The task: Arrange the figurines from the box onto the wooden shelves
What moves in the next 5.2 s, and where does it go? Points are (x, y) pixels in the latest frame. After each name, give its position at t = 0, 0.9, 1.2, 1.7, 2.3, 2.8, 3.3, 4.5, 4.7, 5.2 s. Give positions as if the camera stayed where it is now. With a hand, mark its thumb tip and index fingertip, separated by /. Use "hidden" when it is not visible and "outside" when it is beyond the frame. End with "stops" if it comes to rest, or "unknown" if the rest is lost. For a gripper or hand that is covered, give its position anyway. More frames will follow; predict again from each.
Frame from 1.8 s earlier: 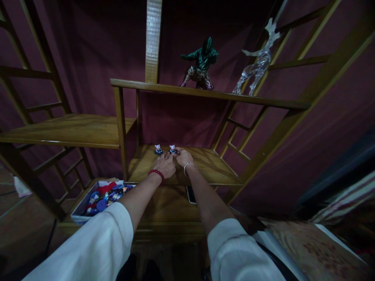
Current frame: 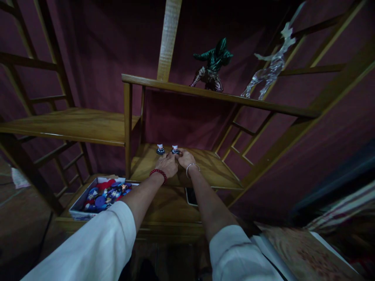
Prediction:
left hand: (175, 164)/(175, 158) (173, 179)/(176, 173) (169, 197)/(173, 181) (147, 232)/(153, 209) (105, 220)/(110, 215) (103, 212)/(103, 217) (96, 208)/(97, 208) (109, 202)/(109, 202) (108, 201)/(109, 200) (104, 201)/(111, 198)
right hand: (176, 156)/(176, 151) (177, 169)/(175, 163) (175, 182)/(170, 176) (155, 211)/(153, 193) (115, 213)/(111, 205) (119, 212)/(118, 216) (119, 207)/(116, 208) (114, 204)/(112, 204) (112, 204)/(111, 202) (109, 207)/(108, 201)

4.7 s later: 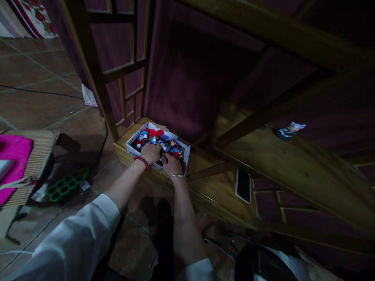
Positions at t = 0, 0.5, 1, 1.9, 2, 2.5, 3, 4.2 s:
left hand: (159, 153)/(159, 152) (156, 151)/(161, 150) (157, 151)/(163, 147) (164, 150)/(170, 144) (164, 148)/(170, 144) (159, 146)/(164, 142) (170, 149)/(174, 147) (146, 135)/(146, 131)

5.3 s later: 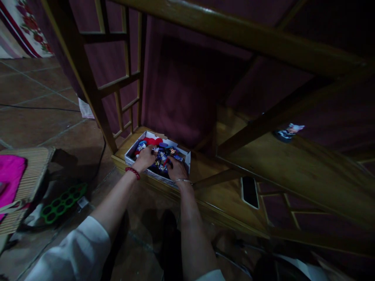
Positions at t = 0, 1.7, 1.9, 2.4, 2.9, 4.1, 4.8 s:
right hand: (167, 164)/(166, 157) (174, 164)/(173, 160) (174, 165)/(172, 162) (174, 164)/(173, 158) stops

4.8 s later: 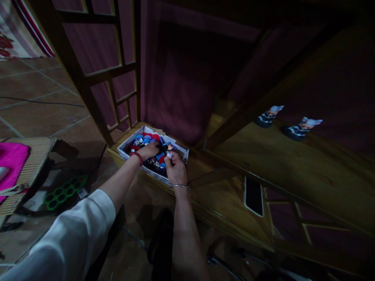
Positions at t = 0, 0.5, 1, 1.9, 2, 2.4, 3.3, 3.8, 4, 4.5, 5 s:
round black figurine base: hidden hidden hidden (157, 143) (156, 143) (154, 144) (157, 152) (157, 152) (159, 153) stops
right hand: (166, 158)/(167, 153) (167, 158)/(167, 153) (168, 158)/(168, 152) (168, 156)/(169, 151) (169, 156)/(170, 150) (167, 155)/(169, 149) (169, 151)/(173, 147) stops

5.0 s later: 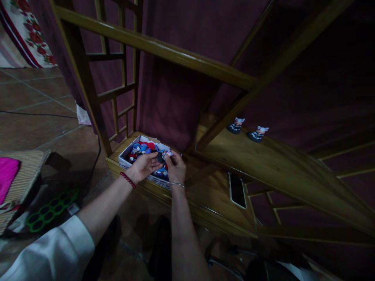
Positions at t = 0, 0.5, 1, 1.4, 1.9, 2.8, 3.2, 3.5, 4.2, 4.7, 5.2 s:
small white-haired figurine: (168, 155) (168, 155) (167, 154) (167, 155) (166, 154) (181, 233) hidden hidden hidden hidden hidden
round black figurine base: (161, 158) (161, 158) (161, 158) (161, 159) (161, 159) (169, 238) hidden hidden hidden hidden hidden
left hand: (158, 155)/(159, 155) (159, 154)/(160, 155) (158, 153)/(160, 154) (158, 153)/(160, 154) (159, 152)/(161, 155) (166, 214)/(172, 224) unknown
right hand: (166, 156)/(168, 151) (167, 156)/(168, 151) (166, 156)/(167, 151) (166, 157)/(167, 151) (165, 157)/(166, 150) (179, 245)/(173, 217) unknown

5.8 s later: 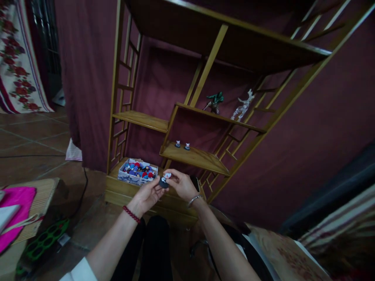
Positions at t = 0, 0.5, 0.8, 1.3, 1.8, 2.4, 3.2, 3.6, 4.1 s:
small white-haired figurine: (166, 177) (167, 179) (167, 179) (167, 181) (168, 183) (166, 185) (176, 187) (180, 194) (185, 188)
round black figurine base: (163, 183) (164, 186) (165, 185) (165, 188) (165, 190) (162, 191) (173, 192) (176, 201) (181, 194)
left hand: (160, 176)/(164, 178) (161, 179)/(164, 181) (162, 180)/(165, 181) (161, 181)/(165, 182) (161, 181)/(166, 185) (160, 183)/(164, 185) (170, 186)/(173, 188) (174, 192)/(175, 195) (178, 187)/(182, 189)
right hand: (166, 180)/(163, 174) (167, 183)/(162, 177) (168, 184)/(162, 178) (167, 186)/(163, 179) (166, 188)/(164, 181) (165, 189)/(164, 181) (176, 191)/(171, 187) (179, 198)/(174, 194) (185, 194)/(179, 187)

